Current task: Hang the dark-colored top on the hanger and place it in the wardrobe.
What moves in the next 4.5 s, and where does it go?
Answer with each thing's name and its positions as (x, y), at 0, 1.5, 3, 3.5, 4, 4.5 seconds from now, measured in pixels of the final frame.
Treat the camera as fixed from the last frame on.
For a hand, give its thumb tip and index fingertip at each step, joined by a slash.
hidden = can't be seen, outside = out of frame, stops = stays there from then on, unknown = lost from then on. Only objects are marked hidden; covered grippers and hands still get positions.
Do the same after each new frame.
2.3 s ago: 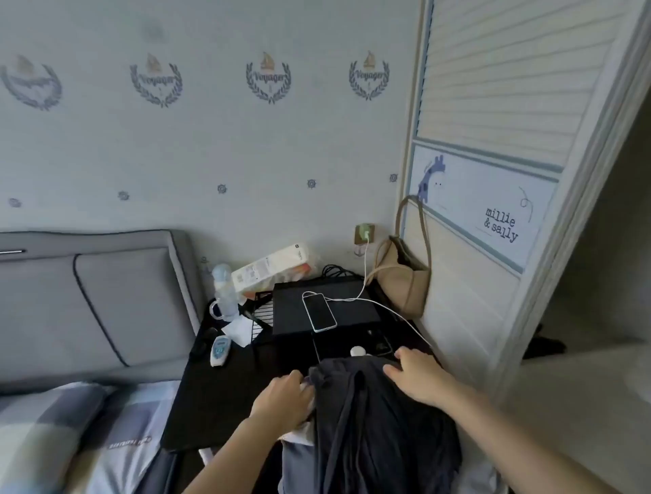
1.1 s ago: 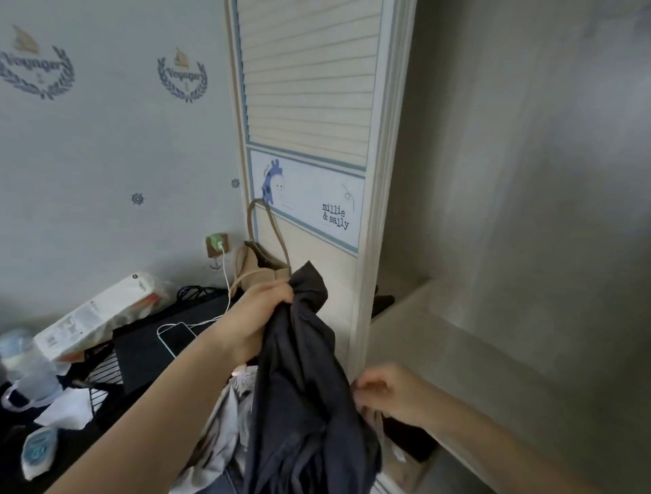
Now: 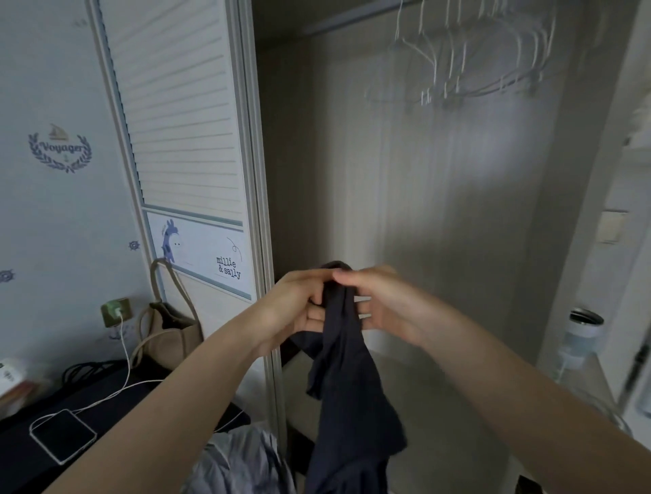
dark sleeveless top: (348, 397) (385, 348) (402, 213) (409, 208) (392, 208) (382, 212)
white wire hanger: hidden (585, 30) (585, 30) (550, 42) (545, 29) (560, 14)
left hand: (318, 305)/(354, 277) (339, 290)/(329, 288) (407, 141)/(405, 151) (408, 144)/(407, 151) (400, 153)/(400, 161) (386, 155)/(386, 161)
right hand: (330, 277)/(325, 285) (419, 251)/(411, 248) outside (547, 19)/(550, 40) (529, 2)/(516, 28) outside

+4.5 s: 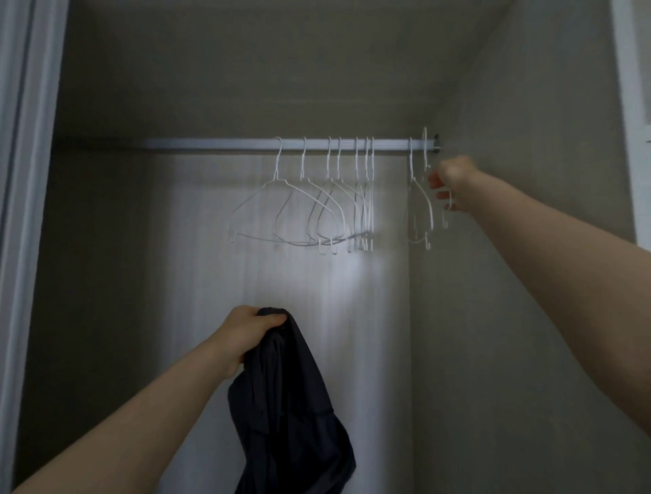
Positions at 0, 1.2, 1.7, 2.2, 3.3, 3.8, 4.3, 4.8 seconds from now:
dark sleeveless top: (290, 413) outside outside outside outside outside outside outside
white wire hanger: (437, 194) (364, 464) (349, 477) outside (261, 477) outside (278, 477) (286, 469)
left hand: (287, 317)/(286, 325) (242, 437)/(235, 431) (216, 436)/(204, 438) (269, 400)/(261, 422) (222, 397)/(192, 435) (274, 461)/outside (272, 441)/(247, 490) (282, 436)/(262, 477)
right hand: (438, 174)/(427, 178) (420, 442)/(410, 463) (434, 445)/(417, 464) outside outside outside (360, 463)/outside (341, 477)/outside

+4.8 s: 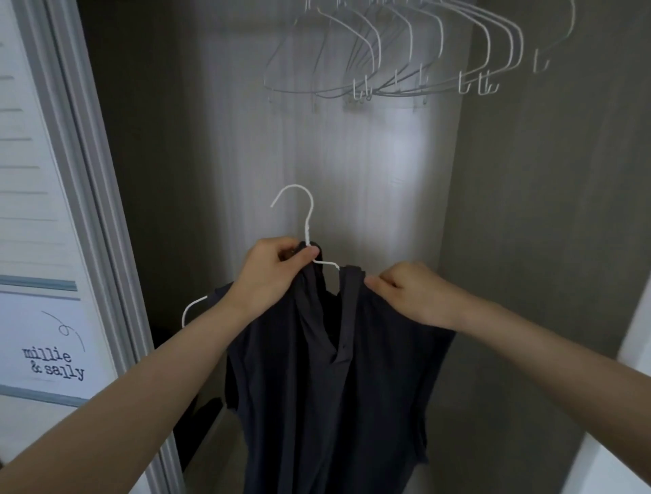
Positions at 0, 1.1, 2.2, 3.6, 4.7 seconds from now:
dark sleeveless top: (331, 382) (350, 340) (595, 267) (463, 179) (438, 421)
white wire hanger: (320, 270) (343, 207) (607, 38) outside outside
left hand: (317, 245)/(302, 269) (287, 217)/(279, 228) (545, 97)/(561, 83) (450, 161)/(463, 125) (372, 266)/(378, 242)
right hand: (363, 275)/(399, 302) (422, 236)/(421, 259) outside outside (437, 239)/(438, 191)

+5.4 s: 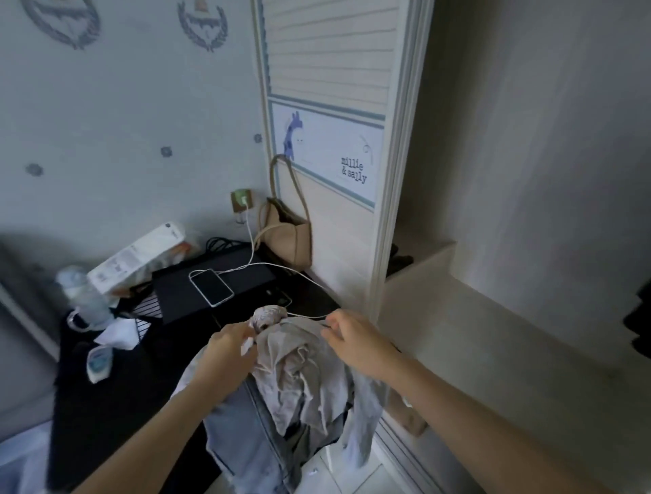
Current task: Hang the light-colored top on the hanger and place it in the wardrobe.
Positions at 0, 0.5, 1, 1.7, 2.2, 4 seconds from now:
light gray zip hoodie: (297, 372) (281, 368) (313, 341) (326, 341) (360, 311) (549, 396)
left hand: (253, 345)/(253, 336) (191, 372)/(190, 384) (265, 328)/(265, 309) (315, 249)/(331, 246) (298, 219)/(324, 210) (482, 290)/(492, 307)
right hand: (321, 329)/(326, 319) (287, 339)/(284, 338) (329, 282)/(323, 282) (358, 299)/(369, 258) (440, 177)/(443, 176) outside

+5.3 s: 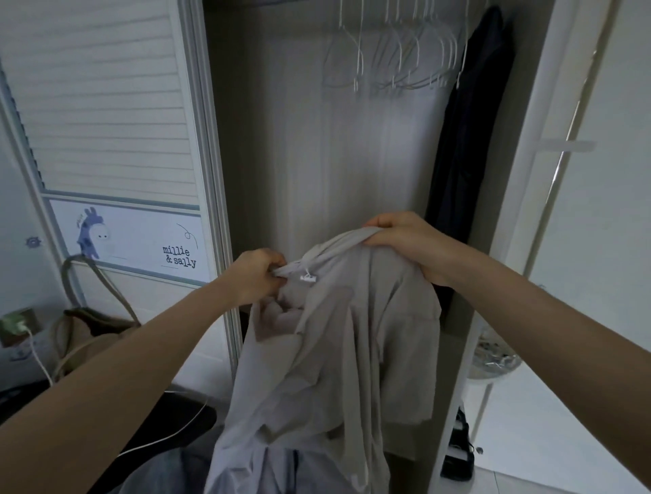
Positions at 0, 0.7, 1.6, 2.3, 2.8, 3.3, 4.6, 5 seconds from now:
light gray zip hoodie: (331, 362) (329, 379) (381, 364) (407, 352) (373, 371) (375, 334) (340, 209) (342, 203)
left hand: (283, 280)/(284, 279) (330, 232)/(333, 246) (273, 259)/(283, 260) (395, 319)/(362, 301) (299, 349)/(293, 360) (311, 252)/(320, 250) (351, 148)/(347, 149) (351, 137)/(347, 140)
right hand: (358, 240)/(355, 237) (350, 238)/(353, 280) (372, 268)/(379, 235) (411, 228)/(404, 222) (430, 228)/(417, 225) (420, 250)/(435, 217) (474, 28)/(483, 15) (471, 33)/(481, 30)

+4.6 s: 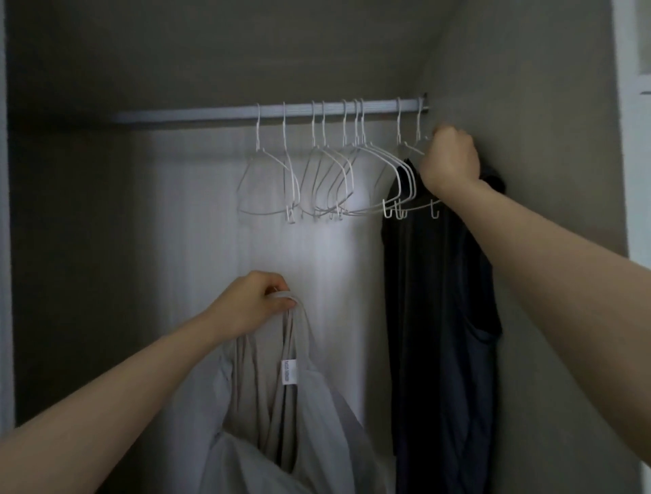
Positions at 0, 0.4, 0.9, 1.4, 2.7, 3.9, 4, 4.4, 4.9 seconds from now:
light gray zip hoodie: (285, 418) (288, 402) (302, 441) outside hidden hidden hidden outside outside
white wire hanger: (412, 178) (409, 178) (428, 178) (505, 307) outside outside outside outside outside
left hand: (292, 303)/(286, 305) (290, 285)/(284, 290) (301, 304)/(293, 318) (306, 360)/(296, 385) (418, 454)/(376, 356) outside outside (403, 483)/outside (359, 489)/(338, 492)
right hand: (434, 153)/(438, 141) (423, 160)/(429, 157) (446, 165)/(432, 175) (539, 288)/(517, 294) outside outside outside outside (644, 446)/outside

